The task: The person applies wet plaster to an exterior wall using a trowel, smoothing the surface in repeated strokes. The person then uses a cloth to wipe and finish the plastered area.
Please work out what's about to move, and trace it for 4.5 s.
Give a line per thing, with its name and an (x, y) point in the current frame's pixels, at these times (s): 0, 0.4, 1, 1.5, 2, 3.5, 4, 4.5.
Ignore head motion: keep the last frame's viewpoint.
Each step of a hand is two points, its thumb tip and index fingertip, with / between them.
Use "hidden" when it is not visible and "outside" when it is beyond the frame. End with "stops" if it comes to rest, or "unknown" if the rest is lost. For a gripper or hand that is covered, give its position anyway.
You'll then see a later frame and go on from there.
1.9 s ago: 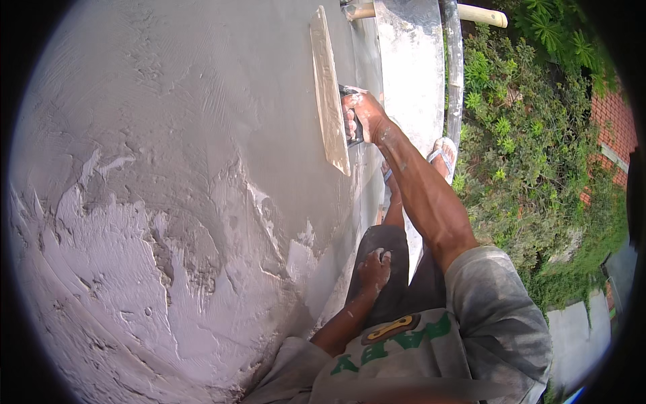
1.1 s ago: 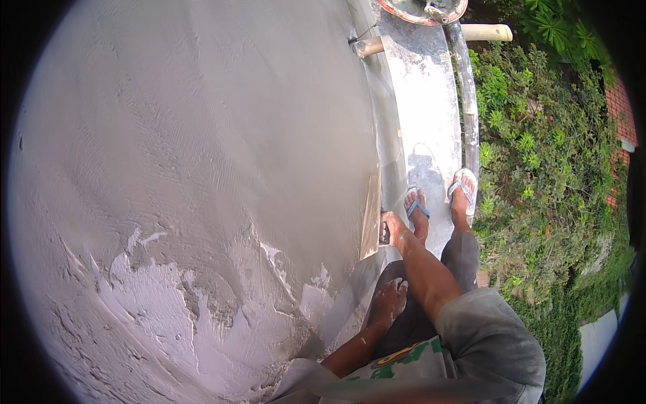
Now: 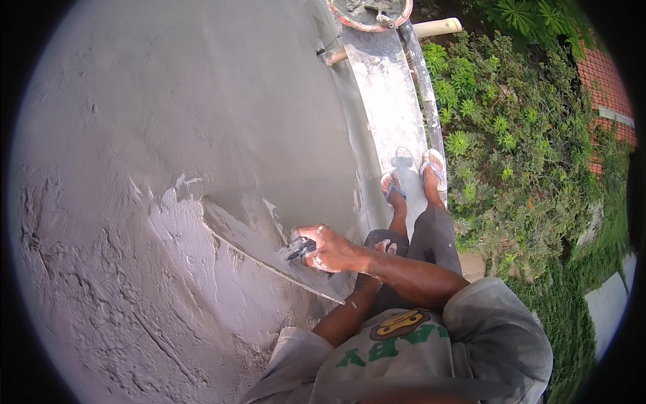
rectangular plastering float: (264, 250) (450, 179) (467, 205) (449, 202) (433, 210) (348, 163) (365, 183) (349, 154)
left hand: (391, 251)/(389, 243) (394, 237)/(384, 229) (406, 221)/(399, 210) (440, 226)/(453, 232) (428, 232)/(431, 224) (400, 248)/(395, 244) stops
right hand: (302, 251)/(294, 233) (459, 180)/(439, 174) (479, 199)/(453, 187) (457, 202)/(440, 203) (433, 211)/(416, 211) (354, 168)/(356, 167) (370, 186)/(368, 188) (353, 155)/(353, 153)

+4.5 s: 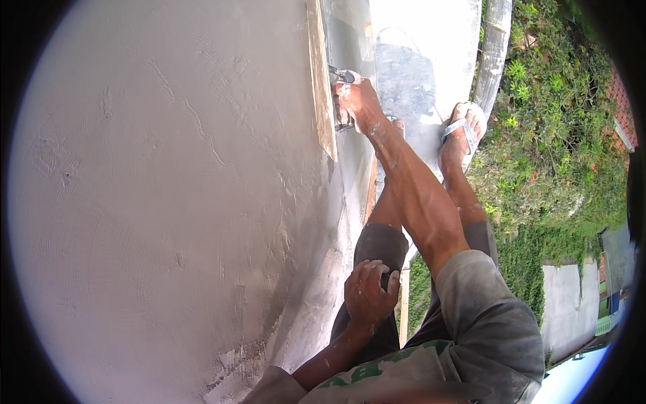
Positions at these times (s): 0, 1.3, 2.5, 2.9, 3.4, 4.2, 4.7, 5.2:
rectangular plastering float: (323, 81) (302, 62) (456, 177) (433, 186) (355, 65) (351, 116) (340, 45) (329, 44)
left hand: (394, 274)/(385, 267) (395, 271)/(385, 268) (395, 246)/(435, 222) (403, 253)/(421, 222) (384, 215)/(390, 212) (413, 234)/(415, 229) (405, 227)/(409, 223) (406, 230)/(411, 229)
right hand: (331, 87)/(332, 80) (314, 75)/(314, 71) (508, 172)/(449, 148) (476, 177)/(426, 156) (367, 56)/(367, 75) (360, 120)/(357, 126) (345, 46)/(344, 52) (336, 48)/(337, 46)

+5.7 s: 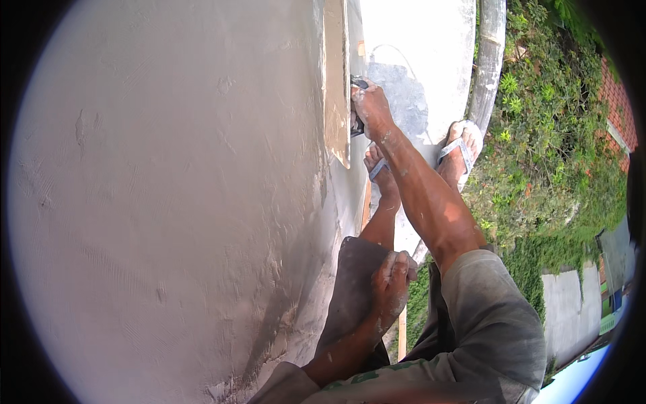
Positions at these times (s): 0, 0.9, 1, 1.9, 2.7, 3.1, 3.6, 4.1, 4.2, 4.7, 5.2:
rectangular plastering float: (337, 81) (333, 108) (333, 99) (299, 60) (322, 106) (271, 72) (297, 92) (305, 165) (340, 143) (305, 40) (239, 240)
left hand: (401, 253)/(410, 266) (387, 254)/(395, 274) (386, 254)/(394, 274) (368, 286)/(365, 282) (381, 293)/(367, 283) (383, 292)/(370, 283) (382, 289)/(368, 280) (385, 290)/(372, 280) (385, 289)/(372, 279) (381, 293)/(370, 284) (382, 290)/(370, 278)
right hand: (344, 90)/(345, 93) (342, 113)/(341, 117) (342, 101)/(341, 106) (309, 60)/(314, 69) (331, 105)/(324, 109) (281, 58)/(280, 61) (299, 109)/(305, 107) (327, 189)/(326, 173) (347, 151)/(341, 151) (307, 21)/(309, 31) (296, 258)/(294, 247)

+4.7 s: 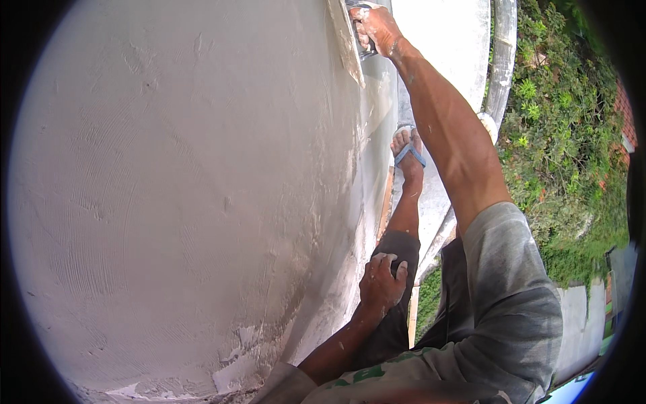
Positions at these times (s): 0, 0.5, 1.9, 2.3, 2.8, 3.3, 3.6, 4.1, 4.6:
rectangular plastering float: (346, 32) (282, 194) (347, 105) (295, 203) (359, 147) (280, 153) (273, 211) (363, 138) (337, 46)
right hand: (349, 16)/(350, 25) (333, 215)/(333, 203) (352, 120)/(352, 120) (330, 206)/(336, 180) (368, 150)/(365, 153) (318, 189)/(315, 178) (333, 223)/(321, 204) (374, 135)/(369, 139) (347, 34)/(340, 40)

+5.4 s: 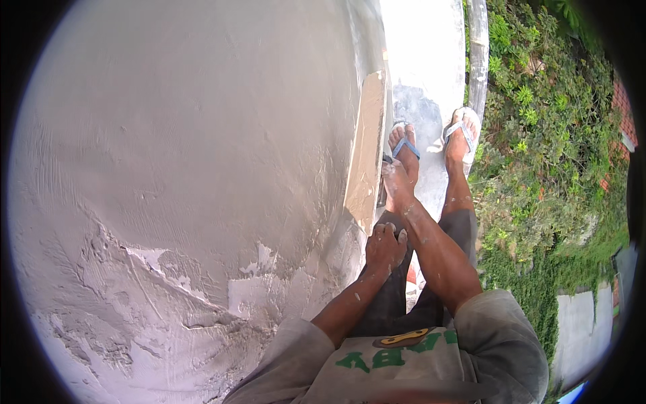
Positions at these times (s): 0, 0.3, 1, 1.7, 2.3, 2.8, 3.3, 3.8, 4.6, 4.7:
rectangular plastering float: (365, 151) (354, 137) (227, 244) (367, 124) (328, 20) (250, 224) (397, 67) (390, 57) (344, 9) (340, 11)
left hand: (401, 233)/(389, 228) (403, 235)/(391, 229) (401, 228)/(392, 224) (403, 232)/(390, 230) (405, 230)/(392, 228) (401, 225)/(389, 216) (401, 215)/(387, 205) (416, 197)/(398, 187) (412, 182)/(402, 179) (413, 180)/(401, 177)
right hand: (369, 170)/(364, 163) (362, 135)/(358, 136) (298, 231)/(292, 206) (383, 120)/(381, 123) (337, 19)/(336, 23) (305, 227)/(295, 201) (406, 78)/(391, 82) (395, 60)/(392, 65) (359, 26)/(357, 28) (356, 28)/(354, 29)

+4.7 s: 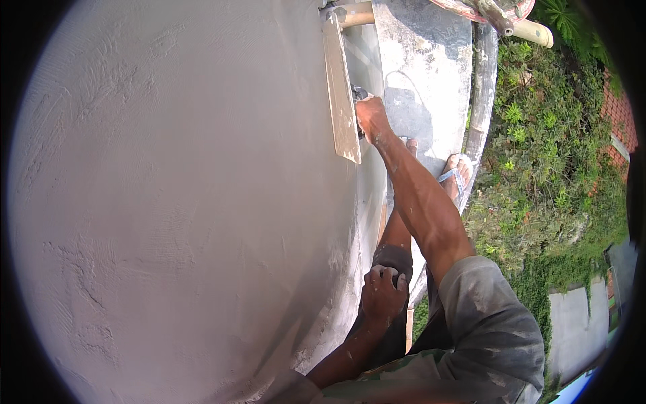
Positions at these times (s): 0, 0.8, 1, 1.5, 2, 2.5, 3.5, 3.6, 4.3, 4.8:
rectangular plastering float: (342, 91) (339, 153) (336, 93) (185, 254) (431, 134) (418, 163) (444, 184) (445, 184) (424, 170) (400, 126)
wooden-handled scoop trowel: (493, 13) (493, 13) (493, 13) (493, 13) (493, 13) (493, 13) hidden hidden outside outside
left hand: (402, 277)/(393, 273) (398, 266)/(383, 255) (399, 266)/(382, 256) (403, 266)/(386, 253) (396, 223)/(404, 214) (395, 199)/(412, 178) (408, 207)/(422, 193) (408, 206)/(422, 193) (397, 205)/(411, 192) (371, 159)/(395, 147)
right hand: (358, 114)/(356, 115) (352, 179)/(345, 174) (350, 109)/(350, 115) (261, 272)/(261, 232) (434, 159)/(418, 158) (459, 136)/(459, 125) unknown

